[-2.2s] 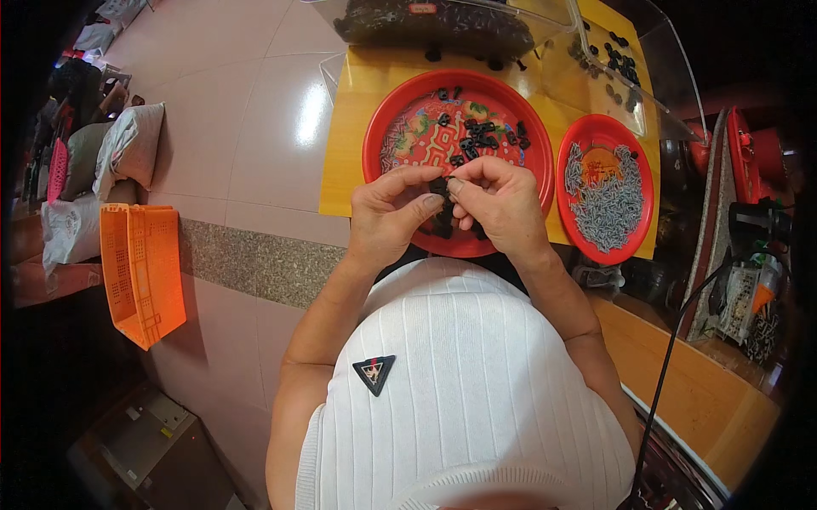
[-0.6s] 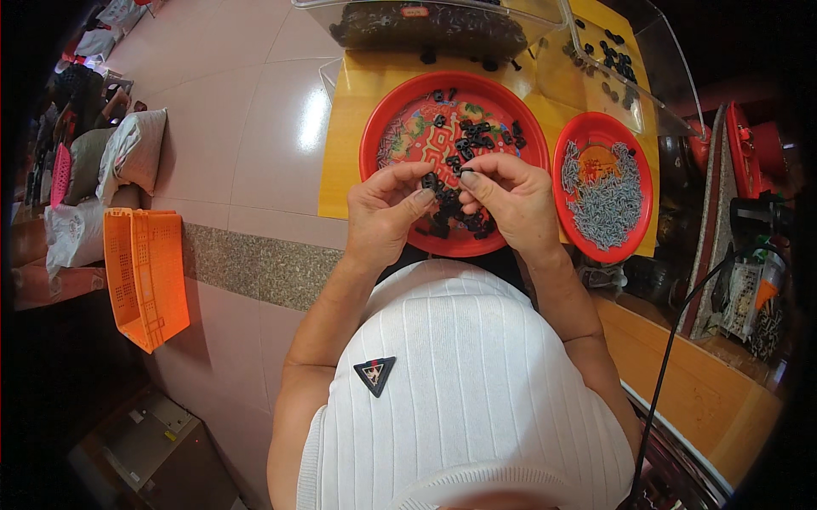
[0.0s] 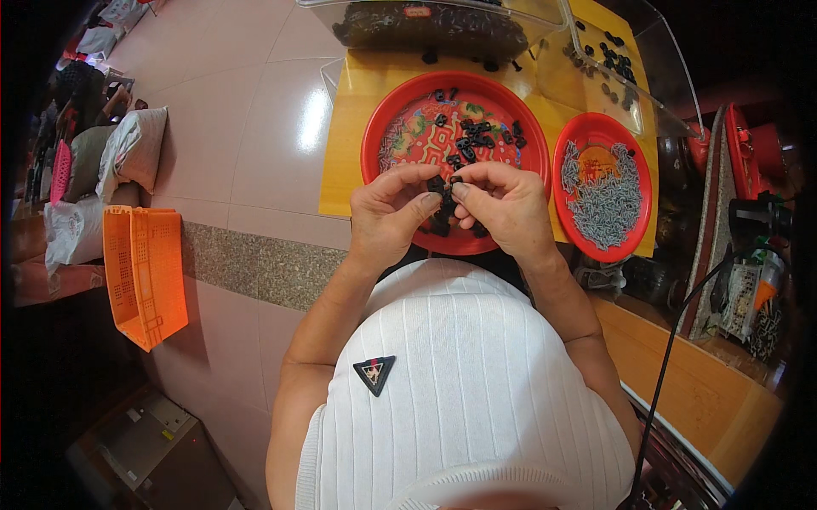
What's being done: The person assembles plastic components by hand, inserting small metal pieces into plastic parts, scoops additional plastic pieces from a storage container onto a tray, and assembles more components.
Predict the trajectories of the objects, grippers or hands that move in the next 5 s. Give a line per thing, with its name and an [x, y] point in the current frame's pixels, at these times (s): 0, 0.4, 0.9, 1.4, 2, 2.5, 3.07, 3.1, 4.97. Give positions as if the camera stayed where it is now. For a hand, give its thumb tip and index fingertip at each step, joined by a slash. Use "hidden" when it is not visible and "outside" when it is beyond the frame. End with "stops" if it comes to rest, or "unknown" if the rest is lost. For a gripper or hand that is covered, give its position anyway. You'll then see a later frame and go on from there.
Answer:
left hand: [437, 198]/[436, 171] [440, 199]/[440, 173] [441, 200]/[443, 171] [445, 204]/[448, 178] [395, 188]/[389, 166] [385, 177]/[383, 155] [404, 153]/[407, 142] [405, 153]/[407, 142] [416, 167]/[413, 165]
right hand: [459, 188]/[453, 177] [453, 190]/[450, 175] [457, 187]/[453, 182] [447, 191]/[445, 190] [613, 82]/[615, 79] [473, 182]/[475, 176] [471, 184]/[475, 178] [472, 184]/[474, 178] [425, 168]/[423, 170]

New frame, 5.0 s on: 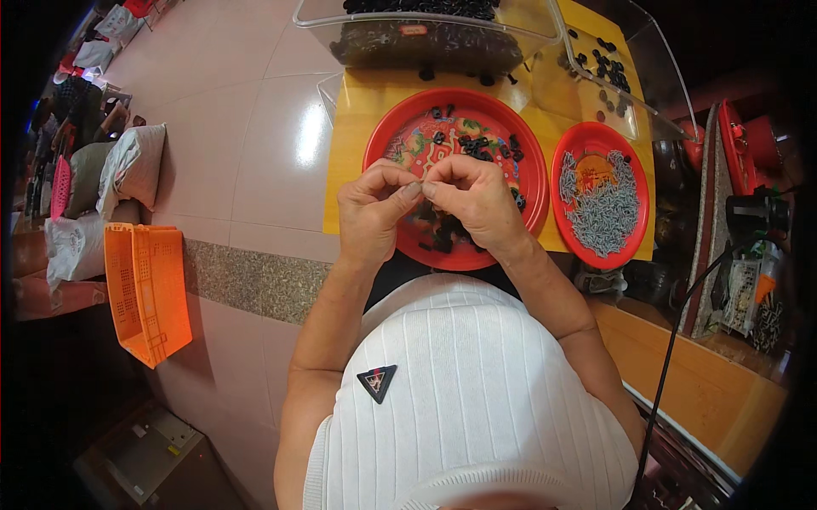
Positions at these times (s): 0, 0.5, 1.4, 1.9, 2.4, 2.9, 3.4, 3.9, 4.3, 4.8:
small black plastic insert: [425, 184] [423, 177] [448, 191] [444, 197] [452, 205] [521, 184] [496, 189] [473, 195] [462, 207] [457, 209]
black plastic housing: hidden hidden hidden hidden hidden [456, 185] [447, 177] [440, 204] [442, 208] [445, 210]
thin metal spring pin: [420, 182] [418, 177] [429, 189] [437, 198] [447, 205] hidden hidden hidden hidden hidden
left hand: [417, 186]/[415, 184] [414, 180]/[413, 177] [418, 190]/[422, 185] [430, 200]/[436, 198] [444, 207]/[448, 208] [448, 188]/[456, 176] [442, 188]/[449, 169] [438, 214]/[443, 191] [439, 220]/[441, 194] [447, 222]/[447, 196]
right hand: [426, 187]/[424, 189] [426, 182]/[422, 185] [450, 194]/[447, 188] [445, 204]/[444, 197] [452, 210]/[451, 205] [523, 187]/[519, 180] [498, 194]/[494, 188] [475, 200]/[470, 195] [465, 211]/[464, 205] [460, 213]/[461, 207]

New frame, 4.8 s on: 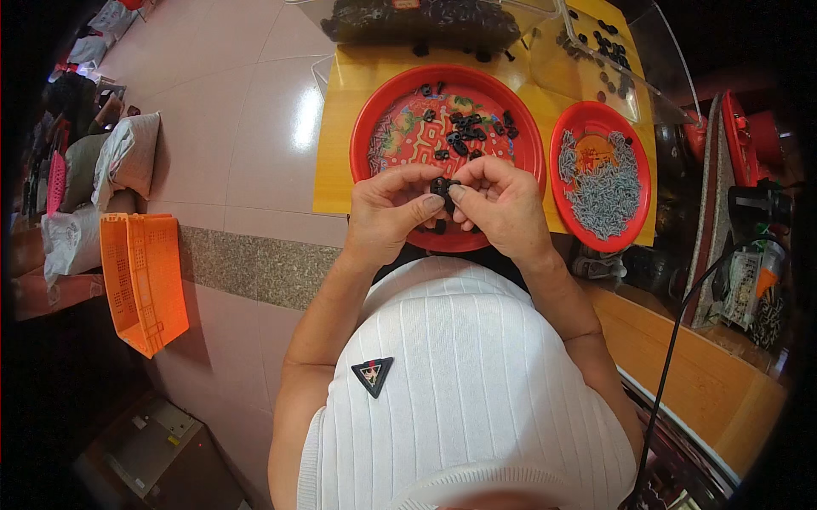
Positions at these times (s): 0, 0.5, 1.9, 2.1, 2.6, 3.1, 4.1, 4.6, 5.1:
left hand: [440, 199]/[440, 171] [441, 203]/[443, 178] [370, 158]/[372, 145] [368, 158]/[375, 146] [391, 156]/[392, 150] [392, 157]/[392, 150] [393, 140]/[392, 128] [391, 151]/[398, 138] [412, 187]/[416, 168]
right hand: [454, 189]/[455, 183] [454, 195]/[450, 187] [464, 143]/[462, 135] [452, 156]/[448, 147] [450, 157]/[443, 148] [467, 157]/[472, 149] [458, 173]/[455, 168] [449, 163]/[439, 154] [463, 177]/[459, 164]

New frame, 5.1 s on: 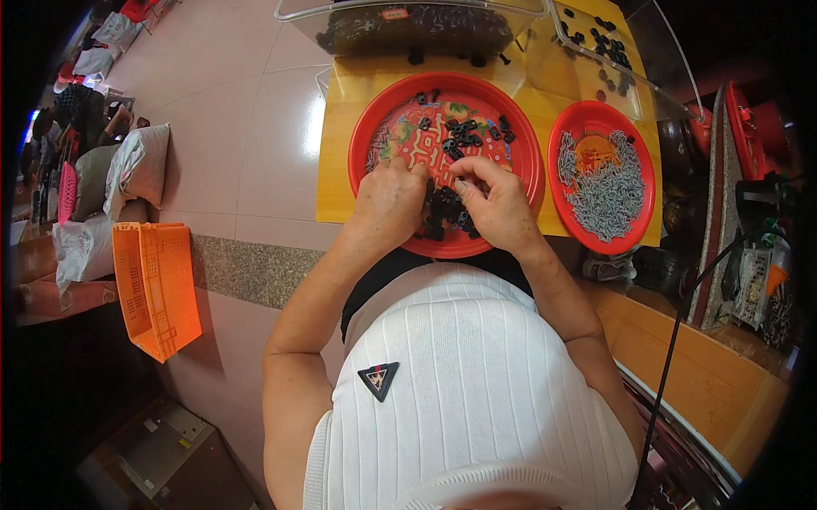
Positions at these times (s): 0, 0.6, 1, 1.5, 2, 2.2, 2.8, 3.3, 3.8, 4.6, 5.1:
small black plastic insert: [458, 178] [441, 187] [437, 189] [440, 191] [464, 174] [516, 154] [502, 167] [456, 185] [451, 197] [448, 197] [446, 202]
black plastic housing: hidden hidden hidden hidden hidden hidden [452, 163] [442, 195] [430, 200] [435, 203] [436, 206]
thin metal spring pin: hidden [420, 178] [428, 188] [434, 193] hidden hidden hidden hidden hidden hidden hidden
left hand: [412, 194]/[415, 176] [410, 179]/[415, 176] [414, 186]/[424, 185] [422, 193]/[428, 189] [436, 178]/[441, 168] [427, 154]/[428, 141] [447, 174]/[462, 161] [434, 200]/[438, 190] [428, 210]/[428, 183] [437, 218]/[436, 188] [436, 218]/[438, 191]
right hand: [461, 183]/[457, 171] [445, 194]/[444, 183] [442, 196]/[441, 184] [441, 199]/[445, 192] [473, 175]/[472, 170] [517, 158]/[515, 153] [508, 166]/[503, 162] [467, 184]/[460, 175] [463, 196]/[461, 190] [453, 202]/[453, 197] [449, 205]/[448, 199]

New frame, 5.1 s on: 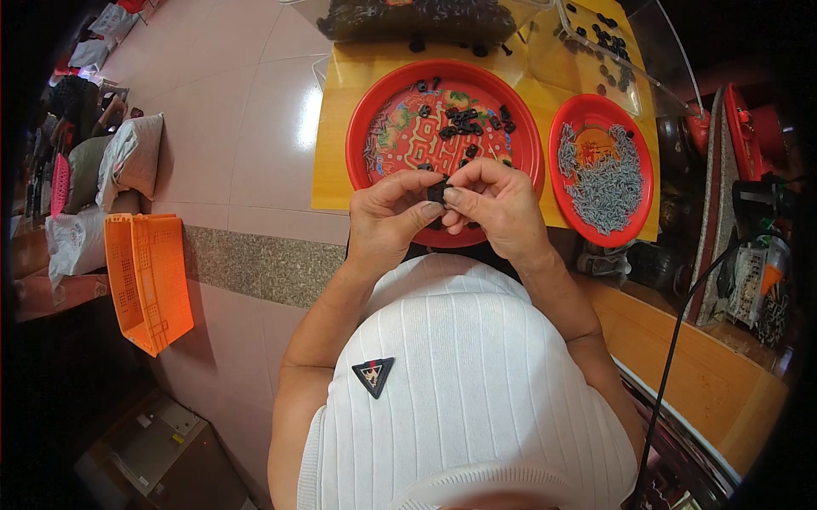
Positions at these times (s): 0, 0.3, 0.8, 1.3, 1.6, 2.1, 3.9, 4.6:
small black plastic insert: [447, 189] [449, 193] [451, 189] [636, 29] hidden hidden hidden hidden
black plastic housing: [437, 193] [439, 195] [444, 190] [631, 28] hidden hidden hidden hidden
small black plastic insert: hidden hidden hidden [465, 167] [465, 167] [465, 167] [408, 159] [409, 147]
left hand: [436, 205]/[439, 177] [441, 207]/[445, 179] [450, 202]/[455, 173] [390, 166]/[392, 150] [406, 150]/[405, 145] [406, 158]/[407, 149] [383, 152]/[385, 152] [400, 154]/[402, 158]
right hand: [450, 192]/[450, 186] [454, 193]/[450, 188] [456, 184]/[453, 183] [638, 38]/[633, 35] [547, 92]/[549, 83] [472, 165]/[472, 156] [422, 160]/[416, 149] [414, 150]/[413, 147]

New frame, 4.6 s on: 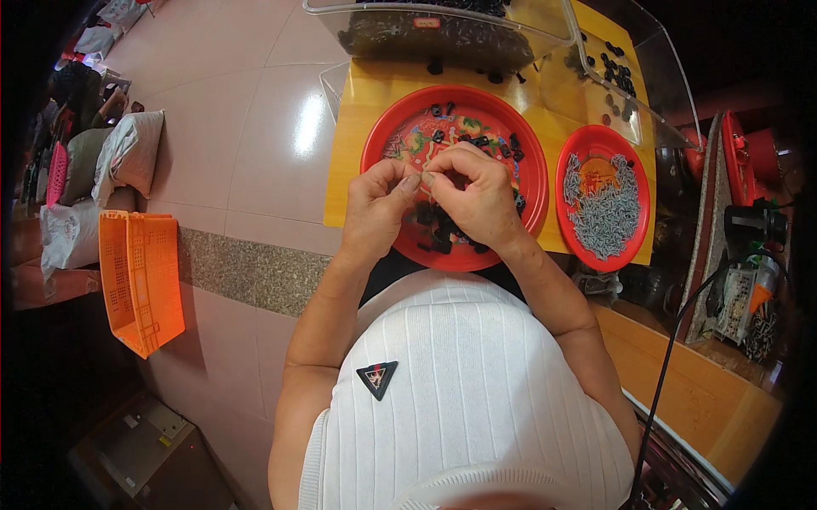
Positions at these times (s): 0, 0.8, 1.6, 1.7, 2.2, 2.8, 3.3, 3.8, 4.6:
small black plastic insert: [426, 172] [448, 183] [461, 197] [462, 199] [458, 204] [457, 204] [487, 190] [514, 190] [478, 196]
thin metal spring pin: [420, 175] [432, 184] [449, 197] [451, 199] [449, 204] [451, 205] hidden hidden hidden
left hand: [417, 178]/[418, 182] [422, 184]/[426, 188] [439, 196]/[441, 196] [440, 197]/[442, 199] [439, 203]/[442, 202] [443, 204]/[447, 206] [452, 193]/[455, 184] [465, 198]/[466, 189] [447, 214]/[448, 188]
right hand: [432, 175]/[431, 173] [453, 183]/[447, 175] [467, 203]/[459, 191] [467, 206]/[458, 191] [462, 209]/[455, 197] [461, 211]/[455, 200] [491, 197]/[486, 189] [520, 190]/[513, 185] [488, 198]/[478, 191]

